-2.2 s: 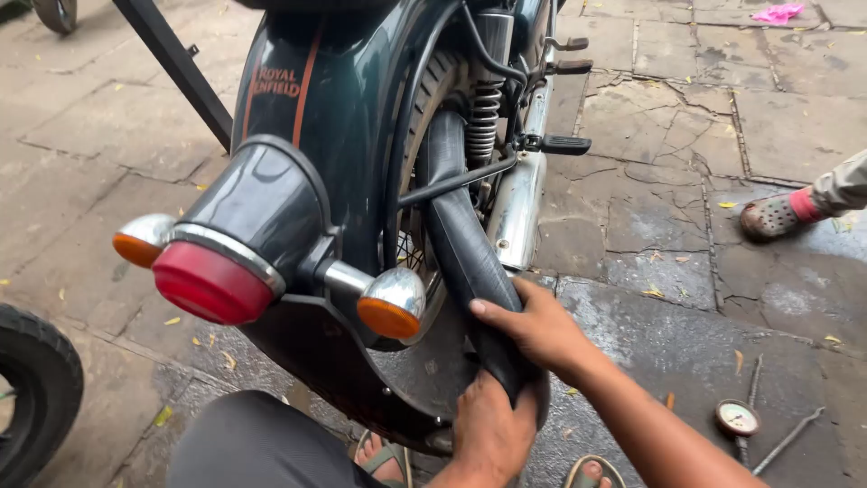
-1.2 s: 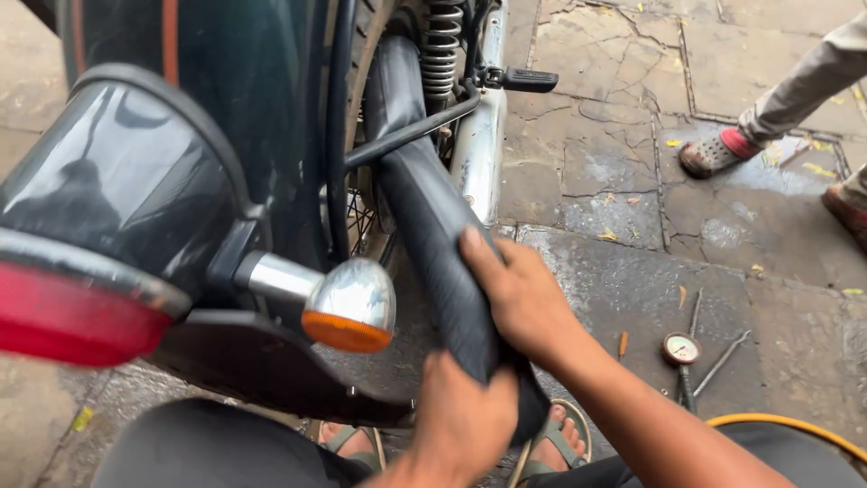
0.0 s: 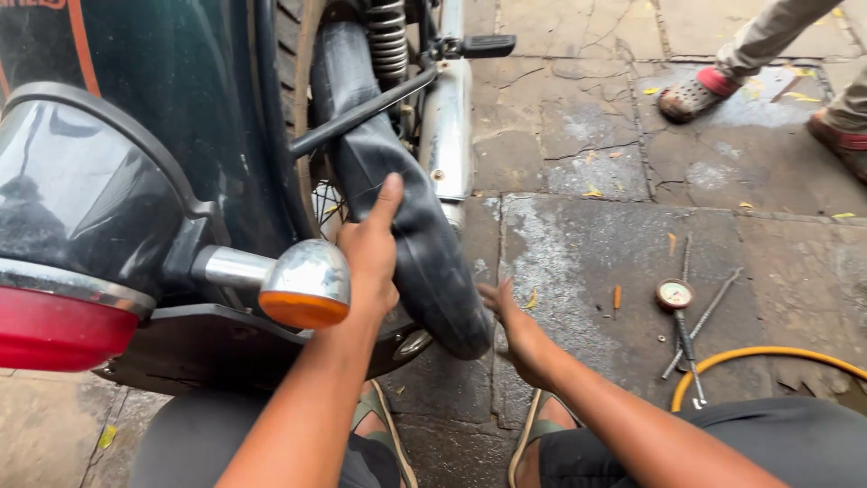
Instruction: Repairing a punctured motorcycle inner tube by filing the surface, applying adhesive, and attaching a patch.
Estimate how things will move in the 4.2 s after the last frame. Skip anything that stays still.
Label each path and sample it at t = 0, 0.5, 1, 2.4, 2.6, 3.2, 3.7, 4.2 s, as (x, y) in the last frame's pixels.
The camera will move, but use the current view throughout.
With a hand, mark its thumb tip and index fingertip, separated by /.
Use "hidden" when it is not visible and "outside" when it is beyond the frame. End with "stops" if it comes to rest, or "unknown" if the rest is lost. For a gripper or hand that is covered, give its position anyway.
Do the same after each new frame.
black rubber inner tube: (404, 210) (430, 229) (455, 214) (442, 227) (443, 227) (440, 227) (438, 196) (478, 196)
left hand: (391, 177)/(405, 205) (440, 241)/(466, 268) (474, 227)/(464, 248) (472, 250)/(466, 267) (471, 251)/(467, 268) (470, 252)/(466, 275) (460, 223)/(461, 245) (495, 233)/(510, 255)
right hand: (478, 309)/(471, 288) (509, 268)/(486, 278) (522, 259)/(498, 259) (468, 223)/(471, 213) (468, 224)/(472, 212) (468, 225)/(470, 213) (507, 270)/(494, 270) (545, 237)/(522, 237)

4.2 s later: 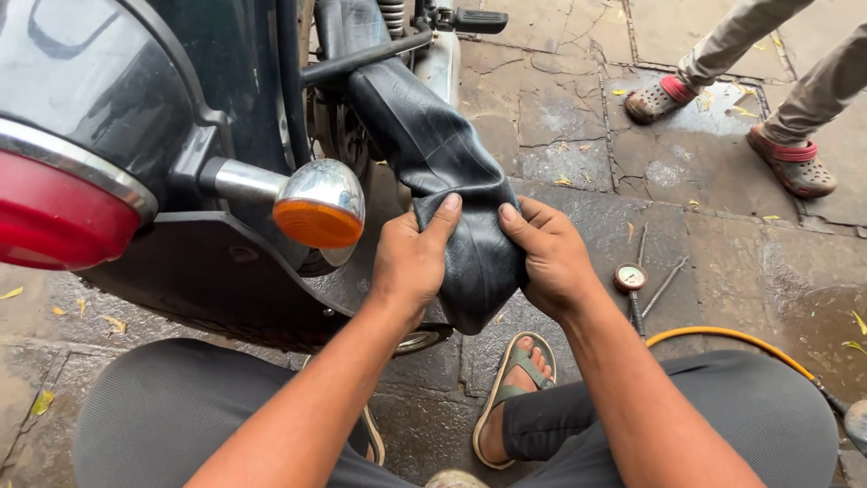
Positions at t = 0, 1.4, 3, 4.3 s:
black rubber inner tube: (440, 163) (485, 141) hidden (468, 195)
left hand: (456, 200)/(468, 225) (463, 173)/(507, 171) outside outside/(337, 438)
right hand: (504, 205)/(481, 207) (560, 144)/(610, 106) unknown

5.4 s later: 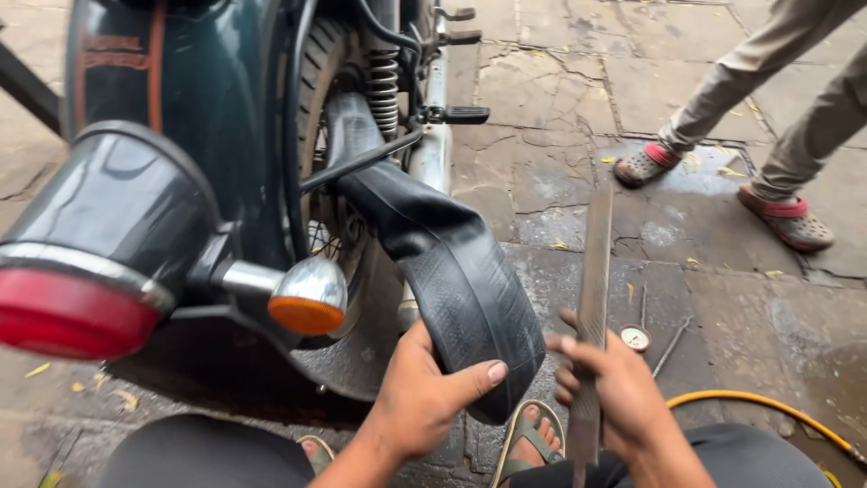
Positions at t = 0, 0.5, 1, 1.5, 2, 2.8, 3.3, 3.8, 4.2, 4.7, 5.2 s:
black rubber inner tube: (440, 251) (422, 215) (438, 199) (441, 194) (447, 194) (469, 206) (471, 195) (468, 190) (461, 187) (456, 198) (452, 202)
long flat metal file: (591, 325) (536, 295) (487, 268) (519, 306) (495, 302) (531, 200) (512, 197) (512, 196) (505, 254) (498, 297) (490, 283)
left hand: (498, 367)/(498, 327) (450, 274)/(457, 261) (480, 281)/(491, 282) (476, 285)/(486, 276) (475, 279)/(483, 268) (485, 278)/(495, 263) (490, 269)/(495, 252) (492, 270)/(494, 266) (488, 277)/(493, 279) (486, 288)/(498, 283) (482, 291)/(492, 289)

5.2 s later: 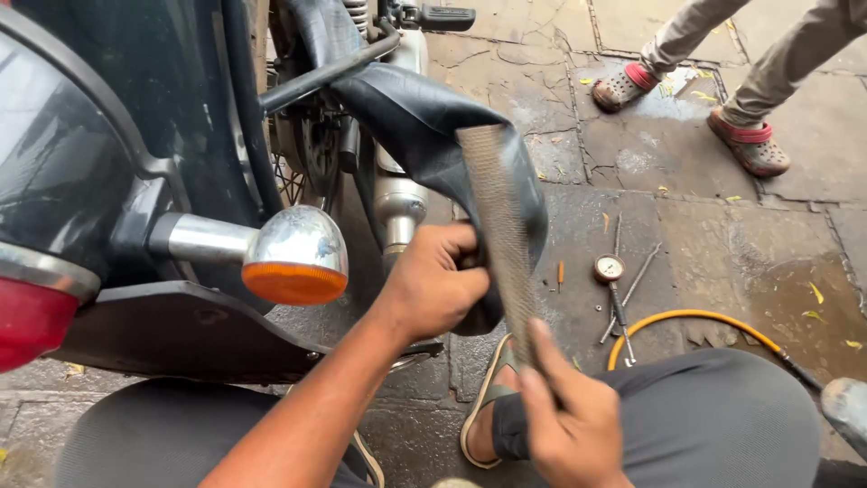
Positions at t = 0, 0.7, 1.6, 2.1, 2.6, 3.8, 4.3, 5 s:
black rubber inner tube: (433, 142) (436, 140) (447, 139) (382, 148) (387, 189) (479, 159) (475, 152) (472, 154)
long flat metal file: (508, 264) (496, 171) (546, 111) (463, 146) (456, 184) (575, 164) (561, 139) (553, 245)
left hand: (488, 273)/(502, 268) (480, 262)/(491, 254) (471, 252)/(483, 215) (425, 273)/(432, 239) (428, 307)/(443, 275) (499, 248)/(510, 234) (498, 246)/(502, 229) (490, 260)/(500, 235)
right hand: (539, 363)/(547, 306) (501, 261)/(516, 217) (538, 204)/(561, 152) (463, 198)/(481, 159) (459, 238)/(474, 206) (571, 219)/(589, 175) (553, 200)/(574, 161) (555, 340)/(567, 290)

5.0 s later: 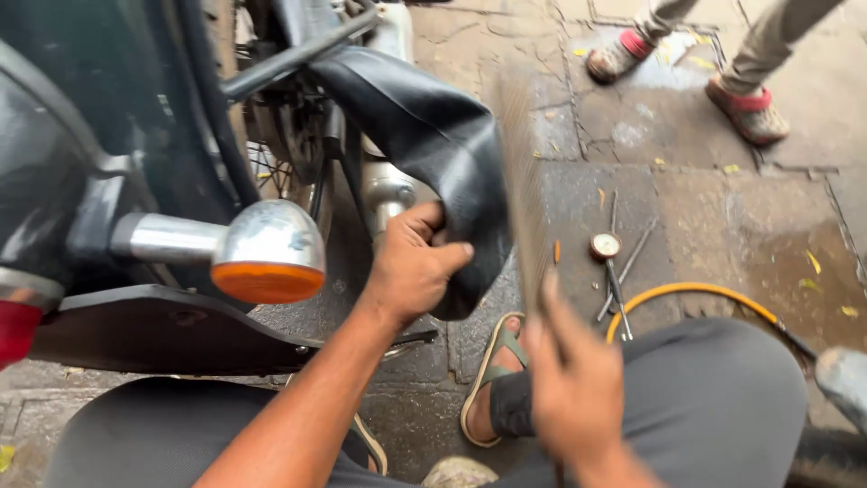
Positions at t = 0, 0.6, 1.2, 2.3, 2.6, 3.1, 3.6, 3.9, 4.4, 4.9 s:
black rubber inner tube: (444, 146) (409, 145) (377, 163) (376, 153) (393, 179) (438, 161) (439, 144) (433, 144) (438, 160) (442, 165)
long flat metal file: (528, 230) (516, 276) (467, 275) (454, 240) (493, 179) (540, 141) (517, 126) (498, 234) (525, 285) (539, 292)
left hand: (470, 250)/(478, 225) (462, 254)/(468, 211) (441, 283)/(450, 241) (435, 278)/(453, 253) (427, 281)/(433, 239) (462, 267)/(483, 240) (474, 252)/(474, 243) (478, 259)/(497, 248) (502, 282)/(512, 274) (489, 281)/(480, 281)
right hand: (534, 324)/(545, 274) (528, 368)/(539, 319) (483, 332)/(491, 284) (464, 324)/(472, 280) (492, 249)/(508, 207) (537, 227)/(553, 187) (517, 188)/(532, 148) (516, 318)/(523, 274) (560, 376)/(564, 338) (567, 391)/(572, 348)

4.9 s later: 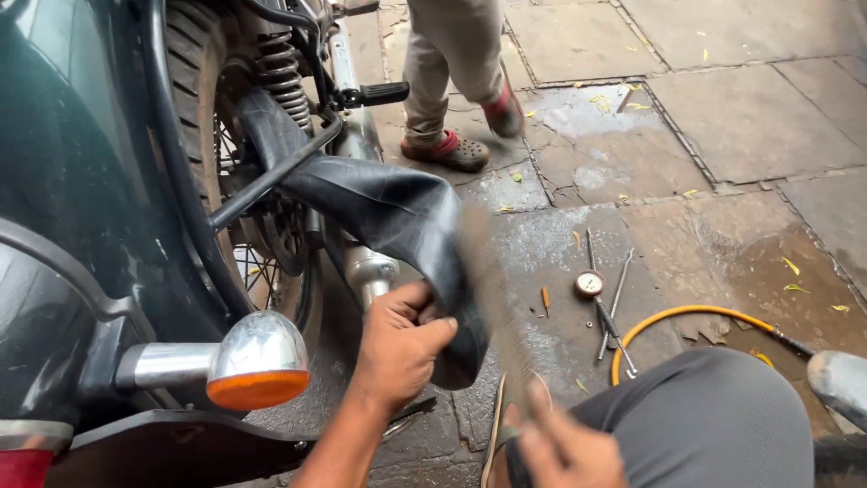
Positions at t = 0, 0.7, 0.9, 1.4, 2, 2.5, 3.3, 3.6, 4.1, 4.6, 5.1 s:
black rubber inner tube: (404, 217) (392, 210) (417, 221) (388, 222) (395, 227) (402, 223) (396, 207) (398, 212) (422, 204) (382, 220) (388, 223)
long flat metal file: (504, 332) (454, 237) (506, 211) (456, 186) (497, 213) (483, 209) (476, 318) (451, 180) (481, 170) (470, 297) (487, 340)
left hand: (453, 325)/(443, 325) (432, 326)/(442, 323) (435, 323)/(438, 322) (425, 330)/(436, 329) (434, 327)/(449, 306) (437, 329)/(439, 327) (453, 315)/(464, 307) (441, 321)/(462, 296) (458, 331)/(460, 308) (460, 336)/(470, 311) (438, 343)/(456, 294)
right hand: (533, 429)/(536, 386) (457, 304)/(472, 266) (509, 268)/(516, 231) (461, 255)/(477, 216) (501, 288)/(511, 245) (493, 275)/(502, 237) (523, 390)/(519, 347) (460, 225)/(470, 194) (491, 241)/(500, 210) (508, 381)/(506, 338) (518, 427)/(523, 387)

